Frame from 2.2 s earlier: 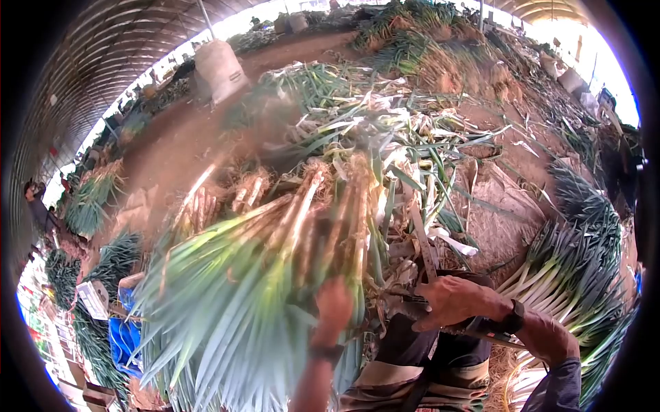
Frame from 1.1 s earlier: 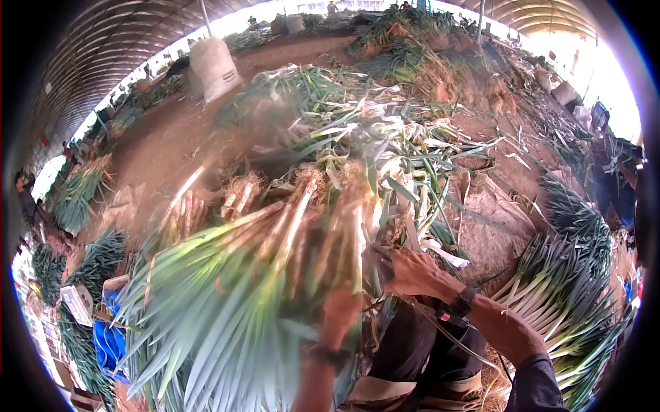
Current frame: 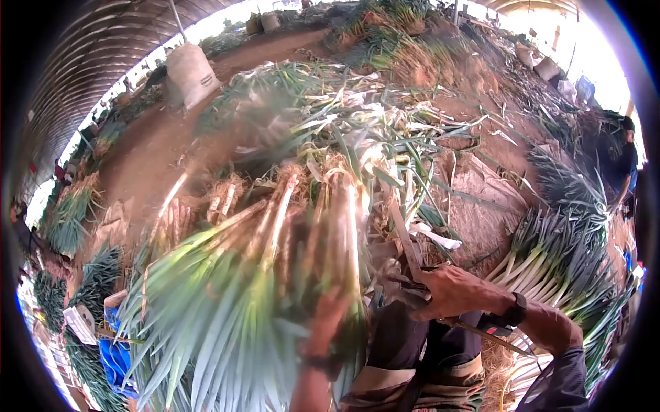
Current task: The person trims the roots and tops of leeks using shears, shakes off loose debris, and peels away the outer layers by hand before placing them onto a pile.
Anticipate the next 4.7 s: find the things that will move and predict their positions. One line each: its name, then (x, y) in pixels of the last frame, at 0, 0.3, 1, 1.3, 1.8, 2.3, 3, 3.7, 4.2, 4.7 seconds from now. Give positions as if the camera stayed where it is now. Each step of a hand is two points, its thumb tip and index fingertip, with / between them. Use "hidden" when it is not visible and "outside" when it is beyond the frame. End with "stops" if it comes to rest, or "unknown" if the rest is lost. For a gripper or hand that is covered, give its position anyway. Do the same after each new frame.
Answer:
dark metal shears: (410, 294) (404, 313) (397, 313) (394, 297) (380, 258) (375, 239) (409, 268) (392, 304) (367, 319) (359, 279)
bunch of leeks: (338, 270) (337, 273) (335, 274) (336, 273) (342, 258) (338, 247) (351, 260) (321, 284) (318, 277) (321, 270)
left hand: (350, 296)/(343, 288) (349, 295)/(342, 284) (338, 294)/(334, 284) (332, 294)/(333, 287) (355, 299)/(346, 290) (366, 292)/(356, 282) (357, 295)/(355, 287) (331, 330)/(317, 323) (334, 303)/(321, 294) (339, 298)/(322, 289)
right hand: (417, 318)/(423, 289) (416, 341)/(406, 299) (410, 342)/(411, 311) (402, 324)/(411, 294) (390, 286)/(380, 250) (382, 267)/(383, 230) (415, 301)/(412, 264) (398, 333)/(393, 294) (378, 345)/(387, 318) (368, 300)/(365, 271)

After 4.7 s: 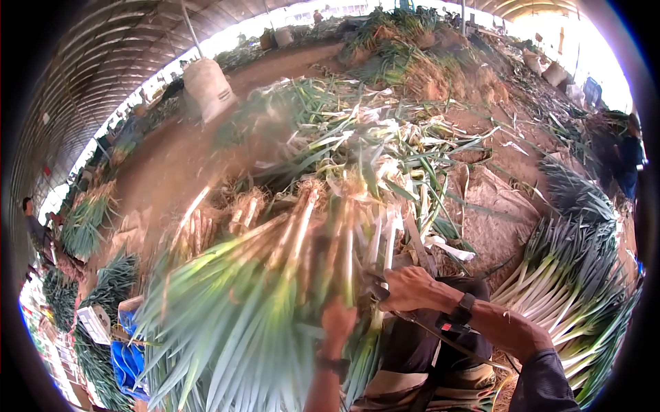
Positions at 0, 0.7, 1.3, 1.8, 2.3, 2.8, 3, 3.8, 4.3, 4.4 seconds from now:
dark metal shears: (376, 286) (366, 250) (399, 288) (381, 312) (359, 318) (364, 297) (368, 315) (364, 305) (362, 265) (360, 261)
bunch of leeks: (340, 280) (341, 280) (343, 285) (332, 297) (327, 289) (335, 289) (336, 291) (343, 284) (343, 277) (344, 272)
left hand: (356, 306)/(341, 298) (356, 312)/(343, 303) (353, 312)/(342, 305) (329, 328)/(322, 325) (323, 313)/(317, 304) (331, 312)/(325, 304) (329, 310)/(324, 303) (335, 285)/(327, 282) (335, 256)/(327, 252) (331, 248)/(328, 247)
right hand: (385, 306)/(383, 279) (376, 269)/(365, 237) (407, 314)/(402, 279) (393, 337)/(397, 309) (366, 342)/(378, 319) (376, 323)/(367, 292) (381, 339)/(390, 317) (374, 329)/(379, 301) (375, 284)/(361, 266) (373, 278)/(362, 268)

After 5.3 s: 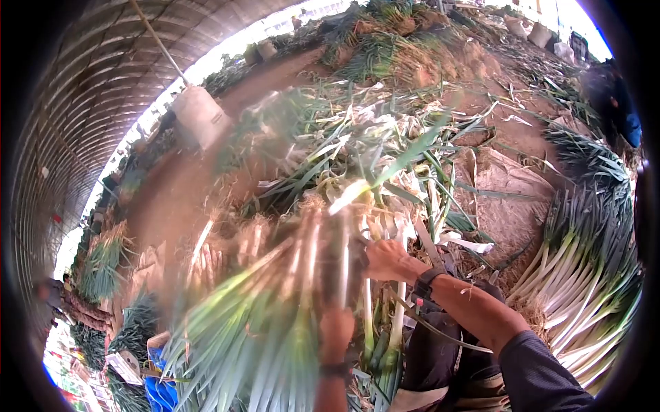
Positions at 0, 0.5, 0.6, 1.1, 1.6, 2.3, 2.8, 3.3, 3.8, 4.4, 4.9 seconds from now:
dark metal shears: (358, 255) (391, 324) (394, 326) (358, 351) (337, 341) (336, 284) (332, 261) (368, 340) (379, 342) (361, 366) (339, 337)
bunch of leeks: (346, 297) (356, 304) (356, 309) (311, 316) (308, 317) (313, 313) (313, 307) (314, 316) (336, 334) (322, 333) (322, 333)
left hand: (347, 308)/(334, 299) (358, 320)/(348, 315) (362, 324)/(352, 323) (310, 333)/(297, 327) (314, 331)/(302, 329) (319, 331)/(307, 325) (321, 328)/(305, 322) (323, 328)/(306, 322) (362, 367)/(341, 355) (318, 342)/(300, 331) (251, 269)/(235, 250)
right hand: (367, 271)/(374, 265) (401, 344)/(405, 320) (405, 350)/(413, 324) (372, 378)/(376, 345) (346, 368)/(349, 332) (348, 303)/(336, 274) (344, 279)/(335, 255) (382, 362)/(377, 331) (393, 369)/(400, 336) (374, 392)/(380, 363) (355, 367)/(345, 338)

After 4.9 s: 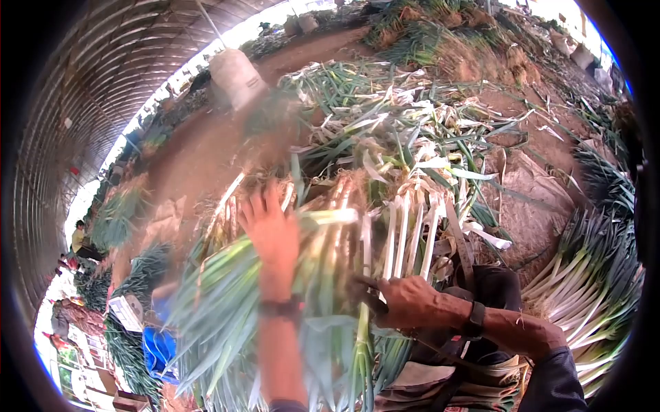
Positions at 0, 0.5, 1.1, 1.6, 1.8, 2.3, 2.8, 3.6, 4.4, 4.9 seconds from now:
dark metal shears: (368, 294) (371, 305) (377, 316) (370, 303) (368, 285) (366, 253) (364, 253) (384, 262) (364, 298) (355, 253)
bunch of leeks: (345, 288) (337, 283) (338, 284) (339, 277) (341, 272) (345, 268) (340, 262) (339, 287) (331, 277) (332, 262)
left hand: (290, 213)/(279, 191) (328, 293)/(322, 287) (328, 297)/(322, 296) (330, 284)/(321, 282) (328, 275)/(324, 272) (333, 266)/(328, 258) (315, 229)/(318, 222) (345, 324)/(347, 312) (321, 279)/(315, 270) (295, 237)/(291, 224)
right hand: (380, 326)/(373, 296) (382, 333)/(393, 310) (386, 340)/(400, 318) (379, 328)/(390, 301) (379, 312)/(377, 280) (372, 269)/(369, 255) (375, 274)/(368, 264) (392, 277)/(385, 251) (375, 322)/(377, 295) (368, 268)/(362, 252)

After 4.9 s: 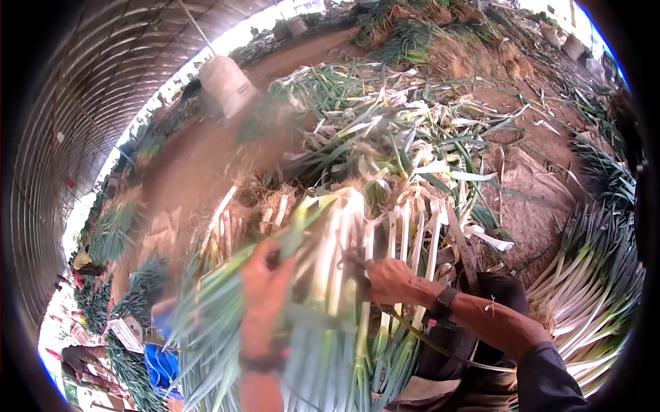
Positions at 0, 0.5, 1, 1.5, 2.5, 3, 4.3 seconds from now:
dark metal shears: (356, 271) (358, 247) (386, 327) (400, 336) (415, 348) (458, 282) hidden
bunch of leeks: (332, 294) (330, 292) (333, 295) (332, 296) (342, 291) (364, 298) (390, 289)
left hand: (291, 262)/(286, 248) (324, 304)/(319, 294) (326, 296)/(314, 288) (337, 317)/(321, 299) (341, 311)/(334, 302) (363, 319)/(350, 310) (393, 300)/(376, 292)
right hand: (369, 286)/(363, 270) (370, 266)/(366, 248) (402, 352)/(404, 328) (418, 359)/(409, 333) (433, 363)/(422, 347) (464, 307)/(464, 273) (423, 284)/(421, 286)

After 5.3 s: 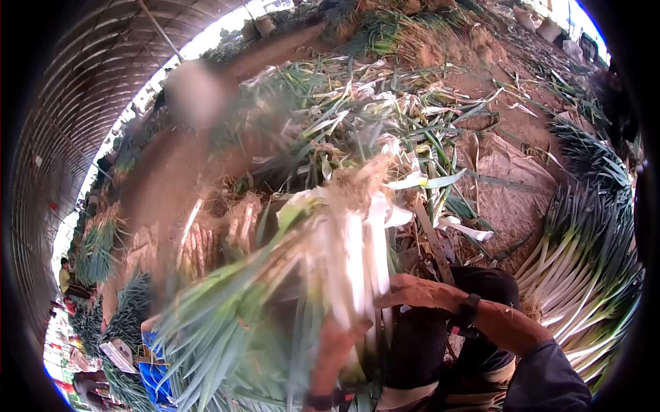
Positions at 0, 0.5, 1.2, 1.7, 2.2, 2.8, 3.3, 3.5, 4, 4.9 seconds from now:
bunch of leeks: (359, 294) (363, 291) (344, 297) (330, 302) (354, 322) (376, 334) (380, 336) (380, 336) (371, 347) (345, 345)
strips of leek skin and leaves: hidden hidden hidden hidden (396, 195) (384, 216) (350, 287) (349, 287) (370, 194) (376, 36)
left hand: (368, 321)/(354, 309) (385, 319)/(358, 295) (363, 321)/(352, 310) (350, 340)/(328, 321) (368, 365)/(345, 354) (378, 361)/(356, 350) (376, 359)/(365, 357) (378, 361)/(364, 355) (377, 380)/(342, 362) (359, 386)/(343, 390)
right hand: (394, 305)/(372, 303) (381, 315)/(378, 307) (379, 318)/(369, 301) (383, 286)/(390, 249) (404, 192)/(404, 194) (406, 202)/(393, 199) (367, 284)/(357, 271) (366, 290)/(365, 281) (393, 174)/(389, 169) (419, 50)/(422, 38)

